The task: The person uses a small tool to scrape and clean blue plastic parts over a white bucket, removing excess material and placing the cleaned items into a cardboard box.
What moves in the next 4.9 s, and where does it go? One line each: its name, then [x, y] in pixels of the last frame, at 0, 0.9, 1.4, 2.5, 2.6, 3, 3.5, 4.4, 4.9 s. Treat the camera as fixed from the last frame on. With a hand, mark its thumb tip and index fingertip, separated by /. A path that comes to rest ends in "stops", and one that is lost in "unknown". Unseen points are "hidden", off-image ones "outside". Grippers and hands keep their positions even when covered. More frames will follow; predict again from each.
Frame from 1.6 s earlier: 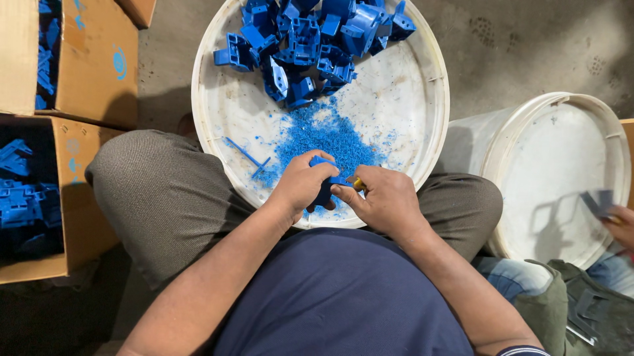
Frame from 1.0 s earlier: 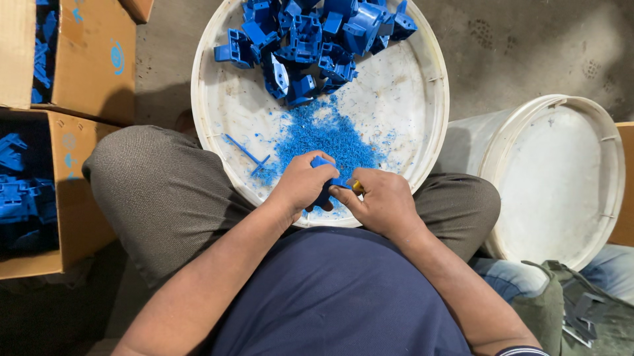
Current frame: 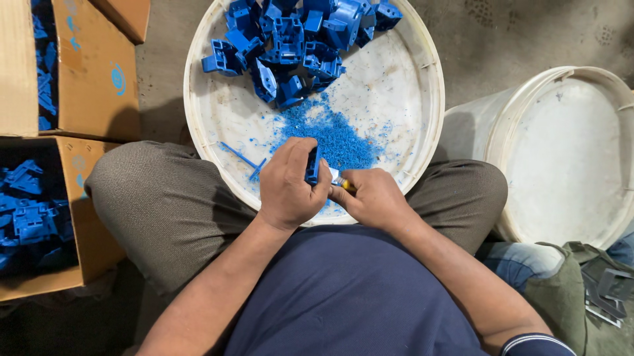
yellow-handled scraping knife: [345, 183] [451, 71] [451, 3] [369, 171] [360, 167] [351, 172] stops
blue plastic part: [315, 168] [43, 208] hidden hidden hidden hidden hidden hidden hidden
blue plastic part: [387, 15] [387, 15] [429, 19] [326, 172] [327, 176] [332, 181] stops
left hand: [322, 161]/[314, 142] outside [298, 170]/[285, 158] [322, 143]/[326, 157] [324, 139]/[325, 159] [337, 150]/[334, 161] stops
right hand: [324, 191]/[348, 194] [434, 70]/[432, 63] [425, 31]/[433, 2] [349, 199]/[358, 167] [336, 206]/[350, 165] [326, 209]/[354, 180] [327, 209]/[355, 182] [324, 208]/[353, 186] [322, 207]/[350, 186]

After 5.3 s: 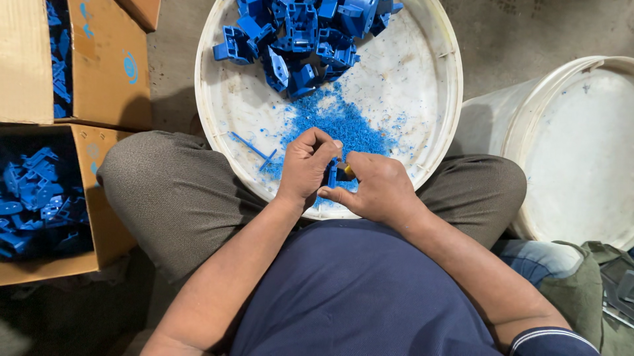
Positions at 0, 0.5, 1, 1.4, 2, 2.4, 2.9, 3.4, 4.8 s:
yellow-handled scraping knife: [348, 170] [346, 180] [350, 175] [349, 179] [363, 150] [361, 154] [357, 156] [355, 159] [358, 164]
blue plastic part: [333, 173] [333, 168] [333, 169] [334, 169] [333, 158] [332, 164] [333, 167] [333, 169] [335, 150]
left hand: [338, 143]/[334, 150] [336, 139]/[331, 150] [336, 138]/[330, 149] [336, 138]/[330, 149] [317, 132]/[336, 145] [324, 134]/[328, 146] [326, 134]/[332, 148] [331, 136]/[338, 150] [328, 158]/[329, 155]
right hand: [321, 196]/[352, 177] [321, 192]/[354, 185] [322, 192]/[355, 183] [323, 192]/[357, 187] [346, 156]/[352, 154] [332, 184]/[361, 158] [328, 194]/[361, 162] [325, 193]/[354, 163] [334, 173]/[360, 173]

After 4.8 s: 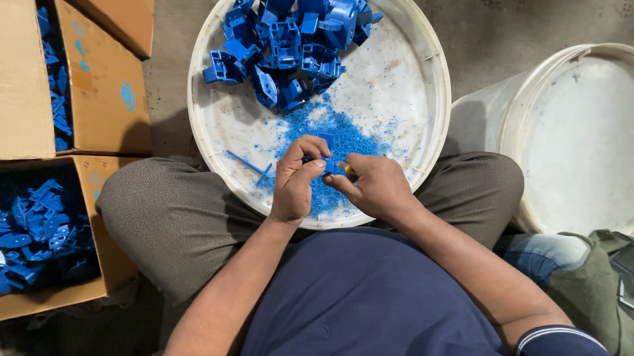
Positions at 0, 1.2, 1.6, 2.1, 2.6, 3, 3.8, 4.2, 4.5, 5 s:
yellow-handled scraping knife: [349, 169] [333, 179] [335, 178] [339, 171] [335, 178] [334, 180] [334, 180] [334, 181] [335, 179] [353, 157]
blue plastic part: [324, 158] [315, 173] [317, 172] [319, 172] [318, 173] [318, 174] [318, 173] [320, 173] [320, 172] [309, 155]
left hand: [317, 167]/[318, 164] [306, 135]/[306, 161] [310, 135]/[308, 162] [312, 135]/[310, 161] [314, 136]/[312, 160] [314, 137]/[311, 161] [315, 136]/[312, 159] [317, 136]/[311, 161] [317, 137]/[312, 162] [322, 143]/[319, 145]
right hand: [326, 180]/[352, 177] [328, 183]/[327, 173] [330, 181]/[330, 174] [336, 173]/[333, 170] [331, 181]/[330, 174] [330, 184]/[330, 174] [331, 184]/[331, 175] [330, 185]/[330, 177] [330, 183]/[331, 170] [353, 163]/[345, 150]

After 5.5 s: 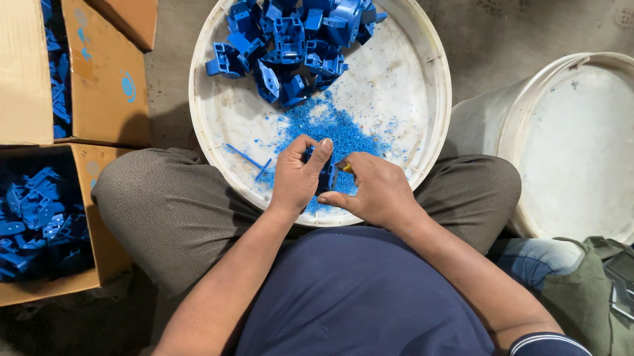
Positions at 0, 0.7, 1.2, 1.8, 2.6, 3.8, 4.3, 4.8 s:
yellow-handled scraping knife: [347, 167] [342, 170] [342, 174] [342, 177] [342, 180] [346, 175] [331, 174] [352, 154]
blue plastic part: [325, 173] [323, 174] [322, 174] [320, 172] [321, 172] [321, 161] [291, 156] [317, 176]
left hand: [329, 142]/[325, 159] [326, 142]/[324, 159] [326, 141]/[324, 158] [320, 137]/[319, 157] [321, 136]/[320, 156] [295, 136]/[310, 147] [289, 157]/[292, 147] [305, 151]/[308, 156]
right hand: [322, 202]/[344, 167] [319, 209]/[343, 171] [317, 203]/[343, 174] [315, 200]/[344, 182] [316, 200]/[347, 185] [327, 180]/[347, 187] [319, 182]/[335, 192] [345, 163]/[347, 158]

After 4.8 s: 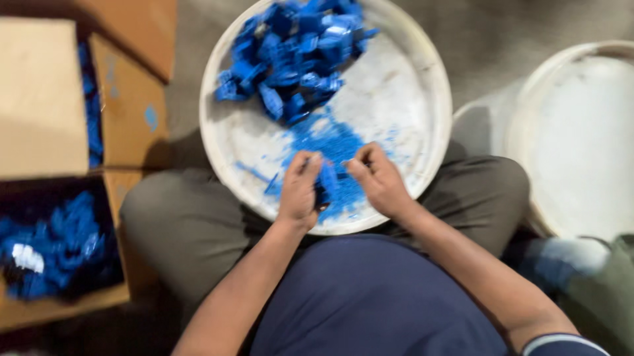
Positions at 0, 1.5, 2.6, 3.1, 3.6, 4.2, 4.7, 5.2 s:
yellow-handled scraping knife: [359, 161] [349, 180] [362, 176] [357, 186] [355, 181] [354, 186] [356, 179] [358, 171]
blue plastic part: [326, 183] [331, 177] [332, 174] [331, 173] [332, 177] [335, 179] [332, 171] [336, 181]
left hand: [314, 159]/[317, 164] [322, 147]/[323, 159] [315, 148]/[325, 158] [319, 148]/[327, 157] [314, 147]/[321, 169] [316, 145]/[323, 171] [320, 150]/[319, 146] [330, 158]/[331, 156]
right hand: [352, 170]/[355, 165] [328, 200]/[346, 180] [336, 196]/[357, 180] [334, 200]/[364, 192] [333, 203]/[359, 186] [333, 200]/[360, 192] [334, 193]/[354, 189] [342, 183]/[349, 177]

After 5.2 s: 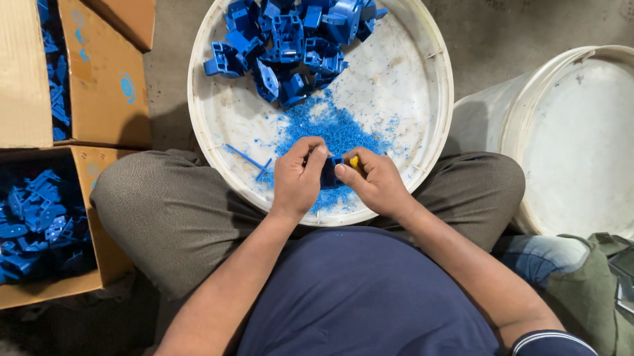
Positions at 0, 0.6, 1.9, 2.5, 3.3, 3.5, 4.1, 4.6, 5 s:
yellow-handled scraping knife: [354, 161] [347, 168] [358, 165] [347, 166] [350, 166] [345, 174] [361, 169] [361, 175] [354, 169]
blue plastic part: [330, 171] [328, 176] [326, 168] [328, 170] [331, 165] [333, 163] [336, 170] [337, 186] [322, 163]
left hand: [325, 146]/[325, 144] [325, 146]/[320, 150] [311, 144]/[321, 147] [317, 143]/[318, 157] [322, 142]/[322, 162] [323, 142]/[322, 160] [327, 151]/[328, 162] [339, 169]/[338, 179] [321, 166]/[324, 157]
right hand: [336, 174]/[343, 167] [323, 205]/[349, 173] [338, 174]/[348, 167] [323, 188]/[352, 176] [324, 187]/[349, 165] [325, 187]/[352, 180] [338, 179]/[350, 161] [344, 183]/[350, 182] [332, 191]/[352, 178]

